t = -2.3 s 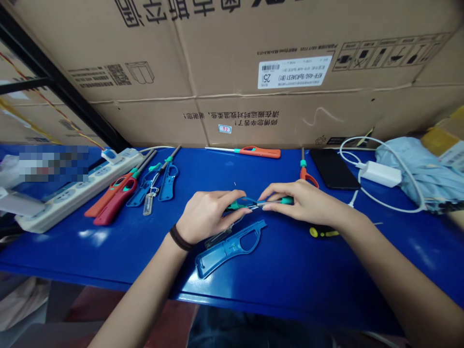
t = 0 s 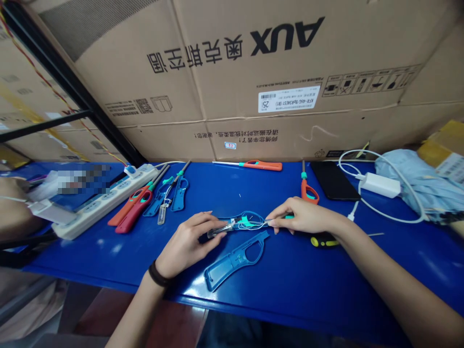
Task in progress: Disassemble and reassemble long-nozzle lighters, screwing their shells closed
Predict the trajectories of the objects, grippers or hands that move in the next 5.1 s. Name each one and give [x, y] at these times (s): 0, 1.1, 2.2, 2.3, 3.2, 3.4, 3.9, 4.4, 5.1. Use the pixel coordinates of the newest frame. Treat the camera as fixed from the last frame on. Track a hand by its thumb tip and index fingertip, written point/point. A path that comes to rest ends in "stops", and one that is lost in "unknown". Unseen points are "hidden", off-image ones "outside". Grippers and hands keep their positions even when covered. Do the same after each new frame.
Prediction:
left hand: [223, 234]/[230, 227] [228, 232]/[227, 225] [229, 233]/[227, 227] [231, 232]/[227, 231] [225, 222]/[214, 239] [224, 225]/[218, 238] [250, 235]/[254, 231] [243, 234]/[257, 231] [247, 234]/[249, 232]

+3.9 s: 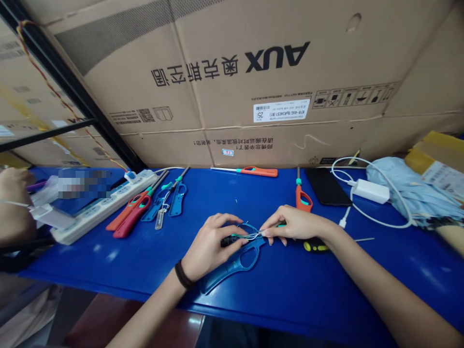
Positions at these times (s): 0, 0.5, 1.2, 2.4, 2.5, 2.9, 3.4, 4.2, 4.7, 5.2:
blue lighter shell half: [231, 267] [231, 267] [231, 267] [231, 267] [231, 267] [231, 267] [231, 267] [235, 261] [221, 276] [225, 234]
left hand: [246, 240]/[249, 236] [239, 239]/[252, 236] [242, 238]/[245, 237] [242, 240]/[249, 237] [241, 240]/[249, 236] [248, 237]/[254, 234] [249, 236]/[250, 238] [237, 307]/[237, 265] [213, 294]/[223, 267] [224, 248]/[228, 228]

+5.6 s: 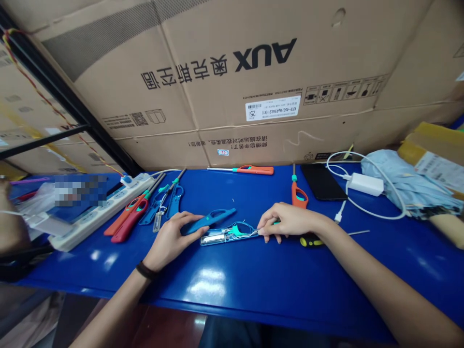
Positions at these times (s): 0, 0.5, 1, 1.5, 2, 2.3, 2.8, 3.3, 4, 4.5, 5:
blue lighter shell half: [207, 221] [190, 226] [190, 226] [194, 224] [197, 221] [193, 222] [230, 228] [234, 230] stops
left hand: [208, 229]/[206, 219] [240, 233]/[239, 224] [241, 233]/[238, 227] [234, 222]/[237, 216] [196, 226]/[197, 220] [190, 230]/[189, 222] [219, 238]/[220, 225] [230, 246]/[232, 226] [229, 240]/[235, 223] stops
right hand: [260, 234]/[261, 238] [260, 234]/[261, 238] [260, 234]/[260, 237] [260, 234]/[260, 237] [259, 234]/[260, 238] [259, 234]/[259, 238] [262, 234]/[260, 238] [267, 232]/[260, 239] [266, 233]/[260, 238] [266, 241]/[259, 237] [263, 239]/[262, 238]

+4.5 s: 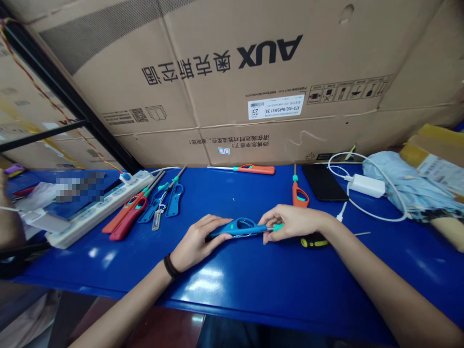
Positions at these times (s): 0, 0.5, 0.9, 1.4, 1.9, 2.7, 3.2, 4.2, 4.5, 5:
blue long-nozzle lighter body: [241, 233] [242, 237] [242, 234] [242, 234] [228, 237] [221, 241] stops
blue lighter shell half: [235, 227] [236, 229] [235, 227] [235, 227] [220, 231] [213, 234] stops
left hand: [230, 238]/[235, 222] [230, 240]/[235, 222] [229, 237]/[235, 221] [230, 237]/[233, 222] [213, 241]/[218, 226] [206, 244]/[210, 229] [205, 244]/[210, 228] unknown
right hand: [267, 241]/[259, 237] [264, 239]/[262, 238] [260, 236]/[264, 227] [258, 237]/[262, 230] [246, 242]/[250, 234] [239, 243]/[245, 239] [237, 245]/[241, 235] [240, 238]/[243, 238] [239, 238]/[243, 236] [238, 234]/[243, 237]

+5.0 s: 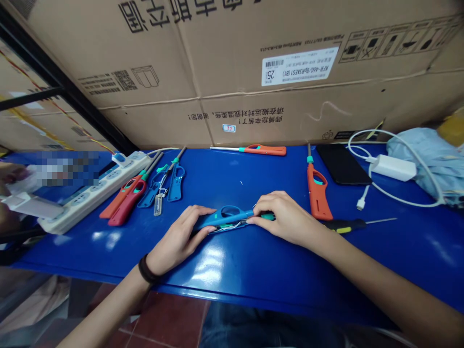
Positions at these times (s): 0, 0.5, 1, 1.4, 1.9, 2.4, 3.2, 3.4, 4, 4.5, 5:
right hand: [249, 220]/[254, 223] [254, 223]/[256, 224] [252, 220]/[252, 218] [248, 223]/[254, 221] [251, 227]/[254, 230] [256, 225]/[247, 222] [257, 221]/[244, 219] [256, 222]/[243, 219] [252, 229]/[242, 220] [253, 226]/[244, 220] [256, 228]/[245, 225]

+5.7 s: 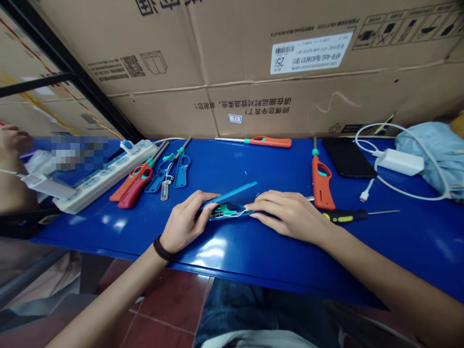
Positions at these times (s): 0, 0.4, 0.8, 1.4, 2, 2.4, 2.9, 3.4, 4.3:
blue lighter shell half: [228, 194] [231, 199] [231, 200] [222, 197] [221, 197] [220, 202] [222, 214] [216, 216] [221, 218]
left hand: [214, 204]/[220, 199] [220, 209]/[224, 199] [219, 211]/[224, 195] [210, 208]/[217, 194] [210, 209]/[217, 197] [206, 213]/[213, 197] [213, 227]/[217, 208] [206, 227]/[208, 212] [227, 226]/[232, 206]
right hand: [256, 214]/[247, 209] [257, 216]/[248, 214] [258, 214]/[247, 213] [244, 221]/[240, 218] [235, 218]/[233, 222] [254, 198]/[263, 210] [261, 218]/[255, 203] [260, 214]/[256, 212] [256, 215]/[257, 215]

